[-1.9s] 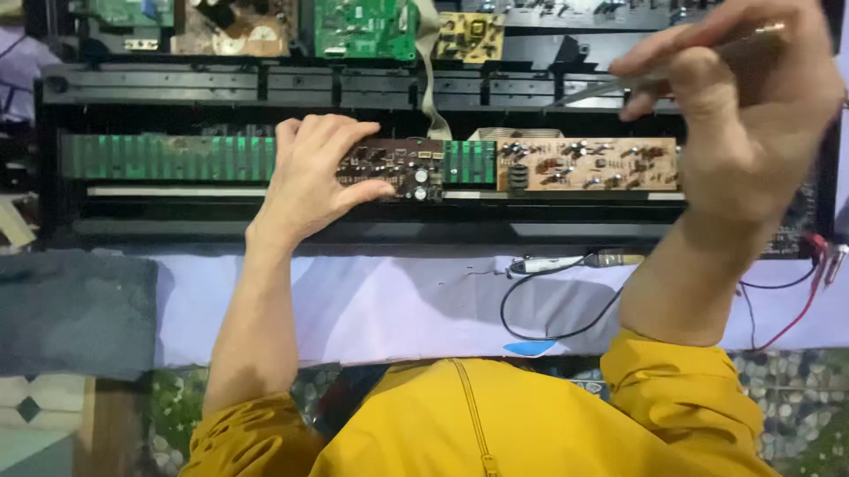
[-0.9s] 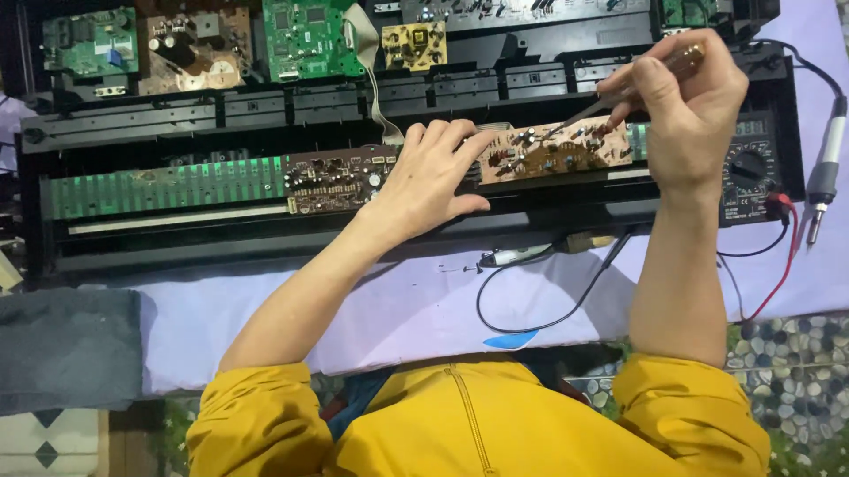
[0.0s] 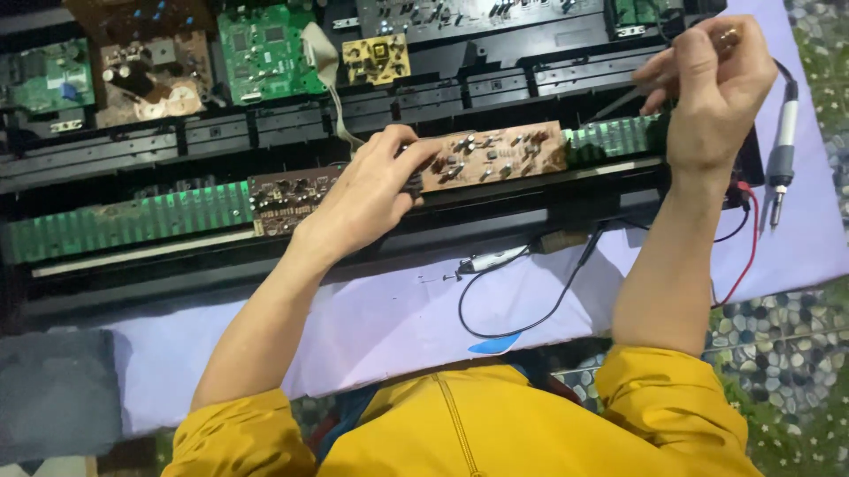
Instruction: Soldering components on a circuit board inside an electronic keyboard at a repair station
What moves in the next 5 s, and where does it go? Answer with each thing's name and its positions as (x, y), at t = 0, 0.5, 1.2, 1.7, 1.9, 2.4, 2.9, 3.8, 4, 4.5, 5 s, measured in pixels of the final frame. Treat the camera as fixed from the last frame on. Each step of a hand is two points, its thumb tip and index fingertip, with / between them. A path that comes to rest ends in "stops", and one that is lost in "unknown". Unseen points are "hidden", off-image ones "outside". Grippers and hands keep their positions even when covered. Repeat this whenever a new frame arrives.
clear-handled screwdriver: (661, 80) (656, 84) (624, 93) (659, 84) (658, 83) (654, 80) (648, 84) (633, 76) (629, 88) (646, 85) (635, 77)
orange circuit board: (491, 156) (488, 164) (460, 184) (488, 162) stops
left hand: (397, 195)/(440, 143) (387, 200)/(442, 145) (367, 210)/(417, 158) (394, 200)/(437, 145) (402, 202)/(442, 147) (404, 204)/(445, 148) (409, 206)/(444, 146) (440, 217)/(456, 148) (435, 212)/(449, 147) (399, 172)/(392, 96) (445, 214)/(448, 147)
right hand: (691, 32)/(688, 44) (680, 39)/(675, 51) (647, 52)/(638, 65) (691, 37)/(683, 48) (688, 38)/(680, 50) (667, 38)/(675, 42) (669, 33)/(679, 60) outside/(643, 44) outside/(660, 63) (741, 1)/(690, 25) outside/(666, 19)

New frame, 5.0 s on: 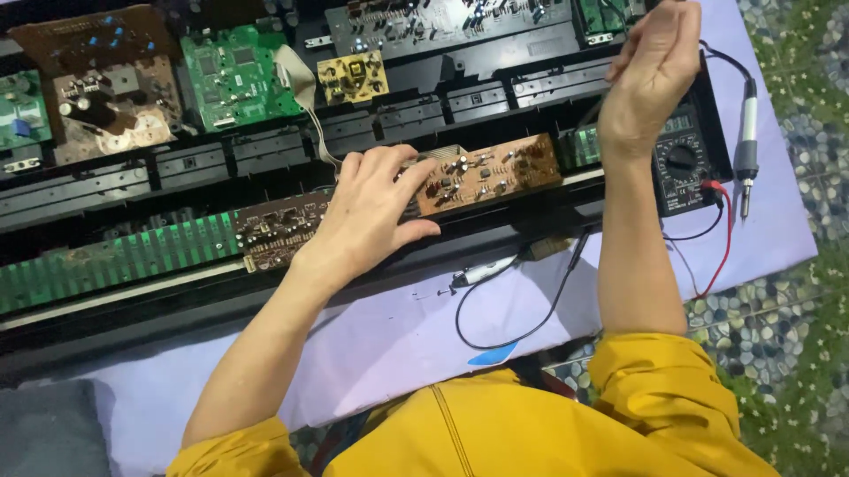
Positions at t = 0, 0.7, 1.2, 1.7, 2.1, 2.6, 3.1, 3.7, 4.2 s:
right hand: (671, 13)/(637, 34) (675, 25)/(642, 42) (651, 38)/(618, 80) (649, 40)/(626, 59) (615, 79)/(622, 13) (641, 64)/(627, 36) (648, 53)/(655, 49) (649, 64)/(649, 56) (641, 77)/(635, 62)

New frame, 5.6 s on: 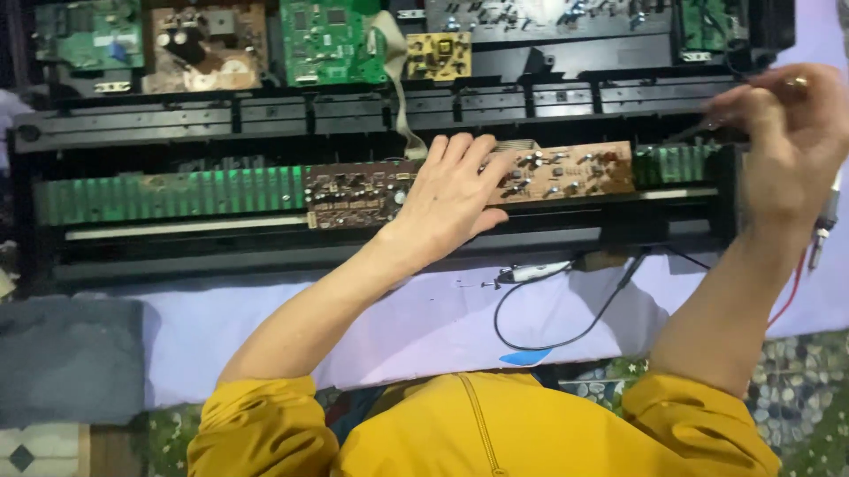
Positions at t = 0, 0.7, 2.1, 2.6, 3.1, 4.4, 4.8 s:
clear-handled screwdriver: (730, 115) (728, 190) (646, 288) stops
white and grey soldering iron: (829, 209) (829, 209) (829, 209) (778, 186) (733, 165) (668, 24) (661, 25)
left hand: (500, 219)/(512, 155) (439, 170)/(442, 116) (474, 299)/(469, 291) (414, 236)/(411, 234) (384, 192)/(377, 178) (436, 45)/(446, 47) (433, 58)/(427, 46)
right hand: (749, 90)/(762, 83) (738, 157)/(732, 139) outside unknown

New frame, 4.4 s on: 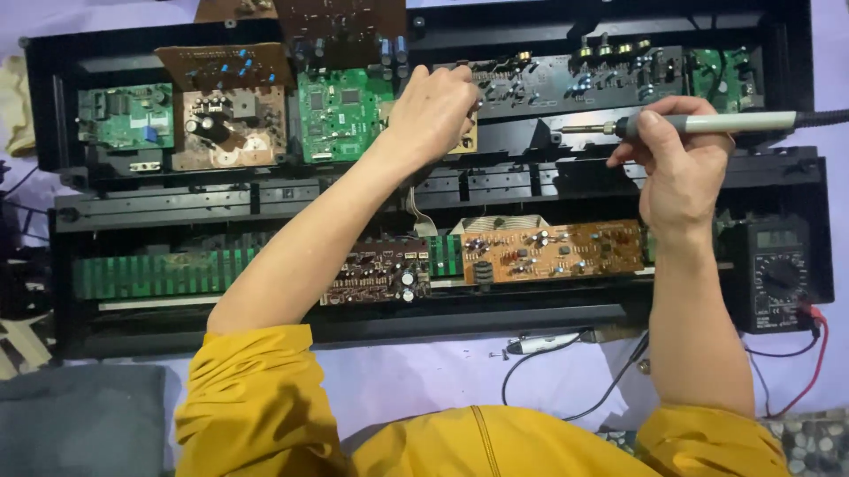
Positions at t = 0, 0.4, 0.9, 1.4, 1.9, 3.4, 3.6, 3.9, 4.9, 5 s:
white and grey soldering iron: (679, 125) (673, 129) (665, 139) (575, 189) (573, 193) (577, 187) (579, 188) (580, 188) (525, 219) (524, 220)
left hand: (451, 114)/(460, 115) (448, 124)/(442, 113) (453, 105)/(438, 76) (401, 316)/(392, 257) (396, 298)/(384, 258) (388, 298)/(380, 247) (376, 302)/(369, 249) (373, 303)/(365, 250) (399, 229)/(384, 238) (400, 227)/(393, 240)
right hand: (645, 115)/(651, 115) (629, 119)/(634, 120) (623, 135)/(629, 138) (541, 193)/(543, 192) (539, 198)/(543, 195) (544, 191)/(547, 191) (546, 191)/(550, 191) (546, 190)/(552, 190) (502, 221)/(502, 212) (500, 224)/(498, 213)

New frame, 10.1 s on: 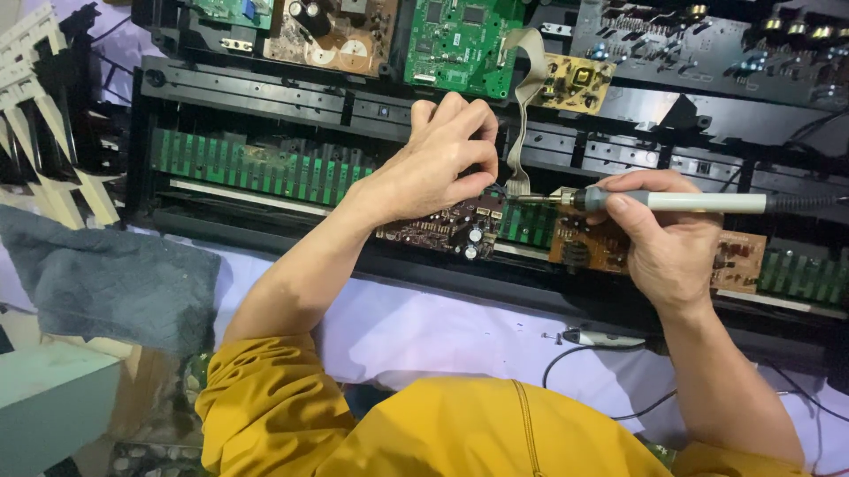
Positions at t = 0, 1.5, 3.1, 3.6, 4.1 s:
left hand: (493, 174)/(481, 180) (492, 175)/(482, 180) (356, 419)/(366, 423) unknown

